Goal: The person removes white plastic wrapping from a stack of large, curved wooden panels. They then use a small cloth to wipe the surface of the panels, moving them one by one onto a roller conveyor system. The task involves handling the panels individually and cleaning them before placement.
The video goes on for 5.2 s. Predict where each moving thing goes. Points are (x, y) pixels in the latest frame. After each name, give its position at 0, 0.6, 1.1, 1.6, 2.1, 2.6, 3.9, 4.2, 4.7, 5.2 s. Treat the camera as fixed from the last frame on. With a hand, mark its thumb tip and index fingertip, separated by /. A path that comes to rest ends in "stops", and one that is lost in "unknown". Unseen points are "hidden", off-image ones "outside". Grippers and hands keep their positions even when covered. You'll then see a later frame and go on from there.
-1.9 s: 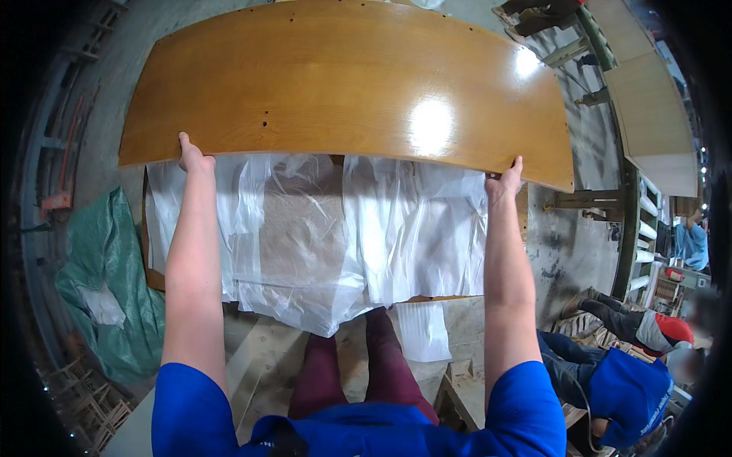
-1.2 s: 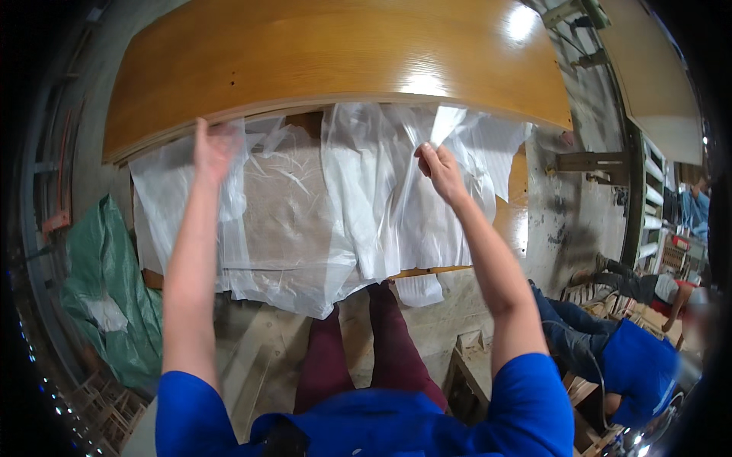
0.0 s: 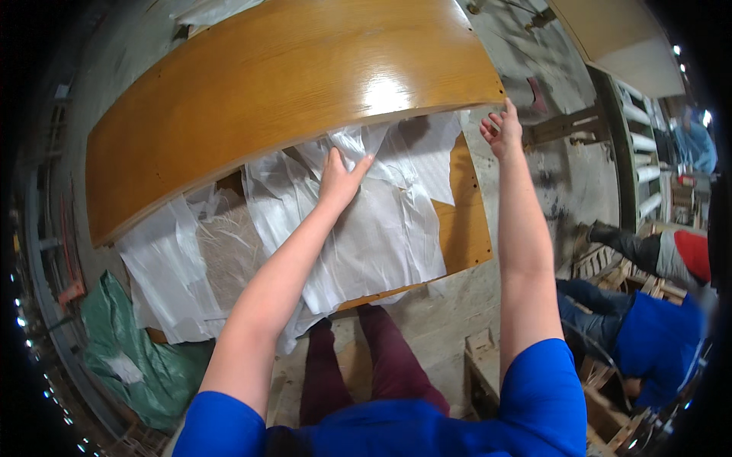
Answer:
glossy brown wooden panel: (292, 80) (299, 71) (266, 73) (257, 67) (231, 85) stops
glossy brown wooden panel: (315, 234) (315, 234) (315, 234) (315, 234) (315, 234) (301, 243) (290, 254) (281, 271) (309, 289) (321, 293)
white plastic wrapping: (343, 217) (332, 223) (316, 229) stops
left hand: (366, 154)/(346, 149) (376, 310)/(381, 290) (168, 161)/(185, 172) (182, 153)/(195, 179) (175, 193)/(188, 190) (157, 316)/(152, 315) (96, 309)/(93, 314) (101, 298)/(110, 305) (120, 334)/(125, 346) (140, 328)/(146, 338)
right hand: (509, 100)/(497, 110) (508, 93)/(507, 111) (490, 98)/(471, 84) (494, 68)/(501, 74) (501, 183)/(510, 181) (501, 226)/(507, 236) (565, 199)/(574, 219) (546, 196)/(548, 207) (548, 234)/(545, 249) (556, 237)/(557, 251)

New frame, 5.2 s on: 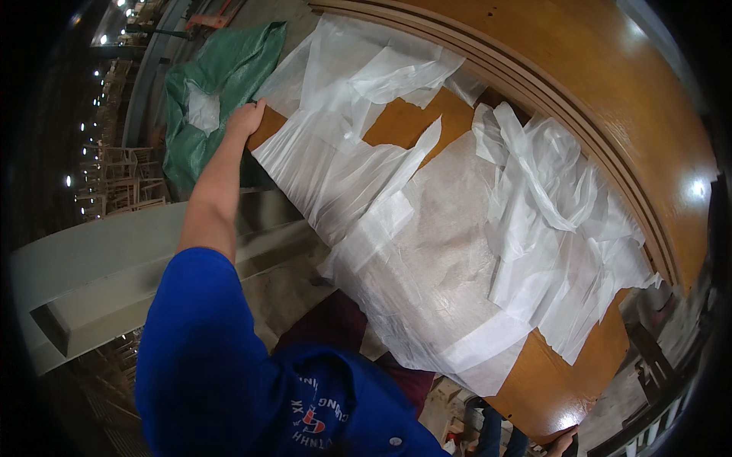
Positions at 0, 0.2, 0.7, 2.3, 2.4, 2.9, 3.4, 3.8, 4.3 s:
glossy brown wooden panel: (435, 240) (429, 254) (419, 287) (445, 273) (442, 278) (417, 288) (462, 174) (458, 190) (446, 200)
left hand: (263, 96)/(256, 109) (249, 131)/(243, 144) (214, 189)/(208, 202) (256, 132)/(262, 146) (256, 121)/(262, 130) (231, 111)/(246, 121) (209, 59)/(229, 67) (224, 110)/(234, 118) (224, 139)/(233, 146)
right hand: (580, 414)/(566, 419) (586, 416)/(573, 420) (621, 425)/(616, 421) (506, 410)/(514, 399) (501, 418)/(509, 408) outside (549, 431)/(564, 416) (529, 375)/(537, 350) (450, 223)/(480, 217)

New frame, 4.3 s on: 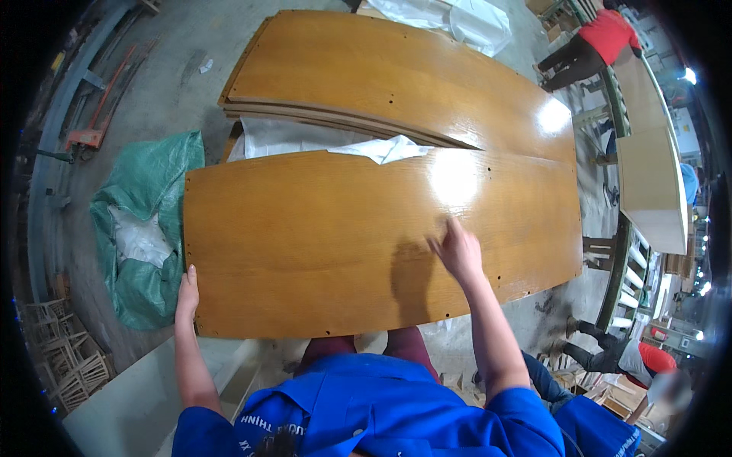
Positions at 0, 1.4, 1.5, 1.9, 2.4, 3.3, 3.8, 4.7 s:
glossy brown wooden panel: (383, 242) (388, 137) (389, 125) (398, 89) (426, 110) stops
glossy brown wooden panel: hidden (382, 233) (382, 233) (382, 233) (382, 233) (382, 233) (382, 233) (340, 247)
white plastic wrapping: (372, 147) (372, 147) (372, 147) (372, 147) (402, 198) (410, 194) (413, 169) (387, 206)
left hand: (192, 265)/(193, 271) (203, 140)/(194, 148) (223, 134)/(226, 141) (248, 74)/(244, 84) (258, 187)/(227, 190) (347, 197)/(344, 198) (368, 141)/(368, 147) (203, 198)/(190, 206)
right hand: (428, 242)/(441, 229) (500, 223)/(494, 207) (503, 214)/(498, 199) (512, 153)/(503, 149) (512, 266)/(524, 281) (484, 224)/(478, 225) (487, 209)/(490, 206) (514, 301)/(510, 303)

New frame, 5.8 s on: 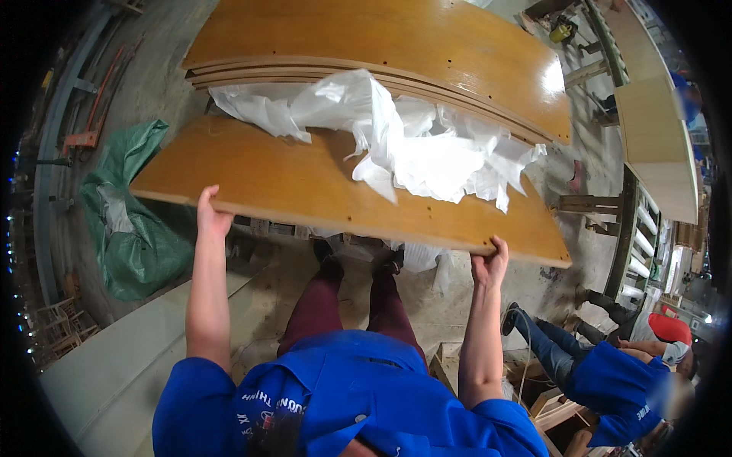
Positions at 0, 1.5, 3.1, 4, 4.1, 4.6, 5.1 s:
glossy brown wooden panel: (349, 183) (360, 68) (441, 67) stops
glossy brown wooden panel: hidden (389, 212) (389, 212) (389, 212) (341, 176) (362, 183) (353, 205)
white plastic wrapping: (383, 131) (383, 131) (356, 122) (367, 143) stops
left hand: (215, 186)/(222, 180) (230, 129)/(241, 121) (281, 115)/(270, 102) (154, 68)/(161, 59) (176, 133)/(176, 133) (217, 176)/(208, 182) (227, 206)/(237, 207)
right hand: (497, 239)/(494, 231) (520, 184)/(517, 170) (440, 150)/(445, 149) (461, 229)/(465, 227) (475, 232)/(484, 230) (517, 246)/(519, 262) (444, 273)/(435, 267)

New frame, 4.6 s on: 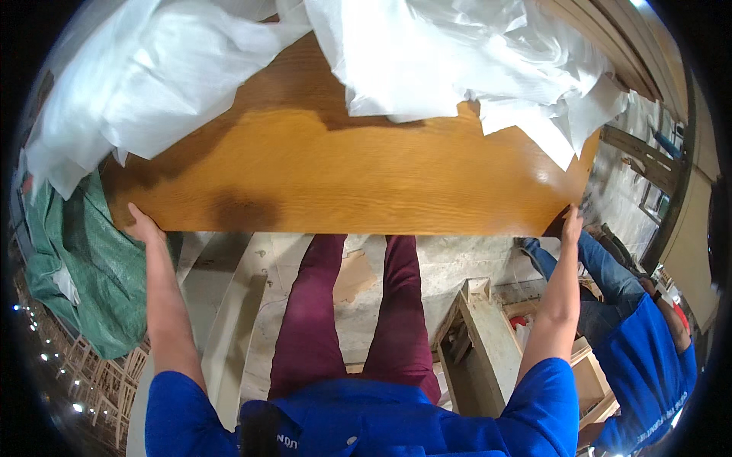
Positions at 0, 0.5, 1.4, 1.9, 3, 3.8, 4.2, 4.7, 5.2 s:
glossy brown wooden panel: (349, 149) (340, 179) outside hidden hidden hidden hidden hidden hidden
glossy brown wooden panel: hidden hidden (344, 130) (344, 130) (344, 130) (344, 130) (289, 164) (305, 178) (302, 160)
white plastic wrapping: (360, 57) (360, 57) (360, 57) (360, 57) (360, 57) (360, 57) (360, 57) (360, 57) (279, 65)
left hand: (129, 199)/(126, 206) (157, 239)/(173, 225) (183, 403)/(178, 377) outside unknown
right hand: (572, 199)/(568, 213) (488, 251)/(474, 238) (595, 338)/(592, 320) (629, 359)/(633, 342) (653, 75)/(639, 56) (562, 180)/(556, 184) (564, 180)/(553, 183) (549, 206)/(560, 199) (442, 45)/(435, 32)

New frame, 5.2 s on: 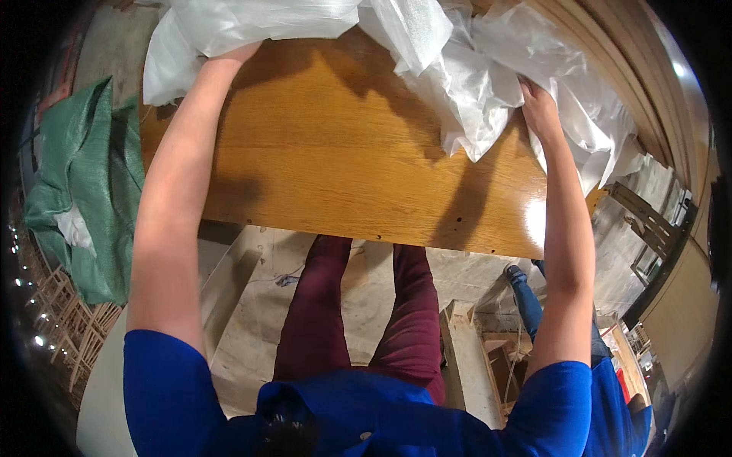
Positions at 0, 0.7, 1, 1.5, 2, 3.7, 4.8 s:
glossy brown wooden panel: (360, 143) (386, 163) (404, 145) (376, 317) (481, 238) (648, 58) hidden
white plastic wrapping: (412, 51) (524, 68) (524, 68) (524, 68) (524, 68) (524, 68) (489, 134)
left hand: (255, 34)/(256, 17) (220, 202)/(239, 197) (165, 196)/(174, 173) (155, 340)/(158, 322) unknown
right hand: (517, 90)/(514, 77) (537, 261)/(526, 247) (578, 273)/(577, 256) (564, 388)/(563, 380) (611, 406)/(620, 389) (545, 237)/(561, 231) (463, 177)/(451, 163)

